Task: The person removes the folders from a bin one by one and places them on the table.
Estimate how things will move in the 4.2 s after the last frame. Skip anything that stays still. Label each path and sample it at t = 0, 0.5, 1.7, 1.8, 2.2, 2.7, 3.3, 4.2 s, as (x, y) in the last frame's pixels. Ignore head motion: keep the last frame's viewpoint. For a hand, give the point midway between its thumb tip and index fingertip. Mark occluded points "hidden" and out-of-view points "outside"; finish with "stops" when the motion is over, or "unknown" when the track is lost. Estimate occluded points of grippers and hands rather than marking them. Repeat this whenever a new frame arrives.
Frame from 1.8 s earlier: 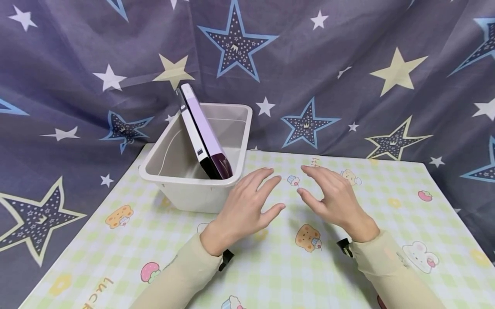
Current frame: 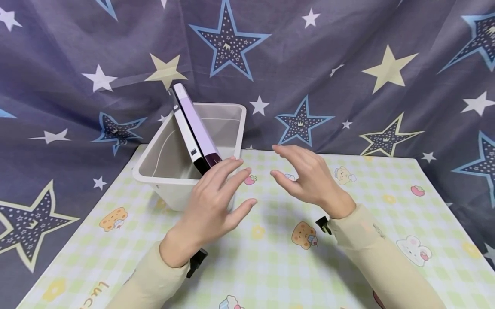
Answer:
left hand: (246, 186) (231, 181) (171, 160) (167, 158) (160, 156) (153, 156) (150, 160) (149, 160)
right hand: (267, 160) (262, 155) (251, 146) (249, 146) (244, 145) (240, 143) (234, 141) (223, 142)

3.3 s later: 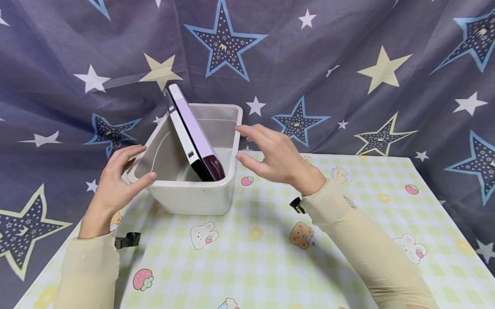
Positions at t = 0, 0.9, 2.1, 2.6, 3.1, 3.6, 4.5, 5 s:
light purple folder: (195, 131) (195, 131) (195, 131) (199, 126) (202, 129) (204, 128) (209, 128) (214, 125)
right hand: (232, 142) (220, 144) (184, 145) (196, 141) (193, 137) (193, 135) (202, 133) (215, 121)

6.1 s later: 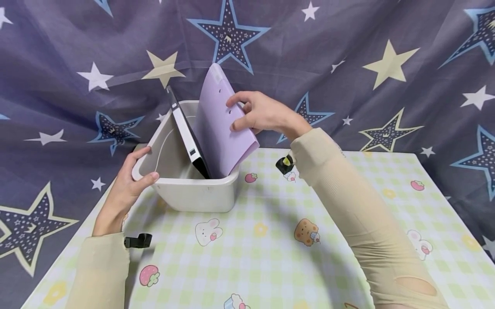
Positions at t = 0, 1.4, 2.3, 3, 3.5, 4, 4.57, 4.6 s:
light purple folder: (223, 124) (228, 119) (228, 118) (235, 115) (240, 113) (248, 111) (259, 112) (259, 112)
right hand: (225, 120) (236, 114) (238, 113) (245, 110) (252, 109) (264, 105) (280, 109) (281, 110)

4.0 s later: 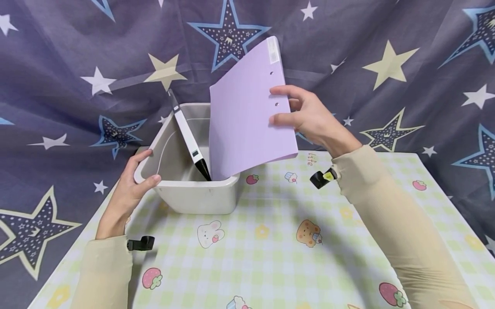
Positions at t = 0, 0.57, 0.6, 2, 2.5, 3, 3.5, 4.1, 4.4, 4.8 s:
light purple folder: (249, 112) (260, 114) (260, 113) (275, 116) (279, 116) (284, 118) (288, 124) (296, 137) (298, 140) (300, 146)
right hand: (265, 107) (281, 111) (281, 111) (305, 116) (313, 117) (321, 120) (327, 127) (335, 139) (337, 143) (339, 147)

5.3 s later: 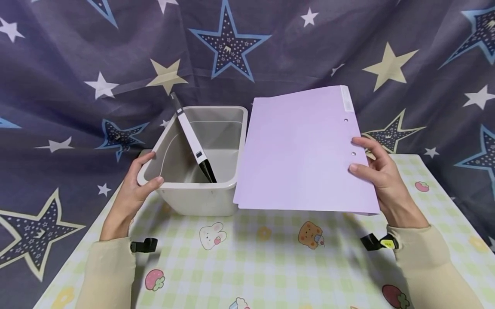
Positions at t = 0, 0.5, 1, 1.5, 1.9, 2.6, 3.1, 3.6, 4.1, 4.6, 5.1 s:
light purple folder: (304, 153) (307, 155) (306, 162) (304, 165) (302, 166) (299, 169) (297, 172) (295, 176) (293, 179) stops
right hand: (344, 153) (347, 157) (344, 161) (341, 163) (338, 164) (333, 166) (330, 169) (325, 171) (322, 173) (319, 176) (317, 177)

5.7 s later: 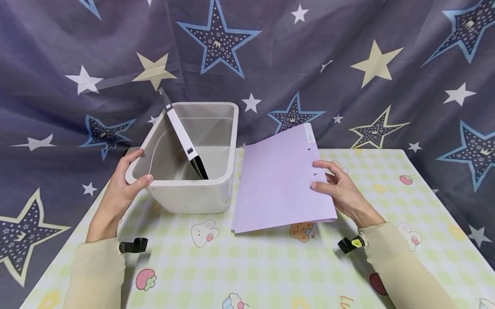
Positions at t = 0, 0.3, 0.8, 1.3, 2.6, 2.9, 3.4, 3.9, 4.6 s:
right hand: (305, 175) (303, 176) (301, 178) (303, 176) (306, 183) (305, 184) (306, 185) stops

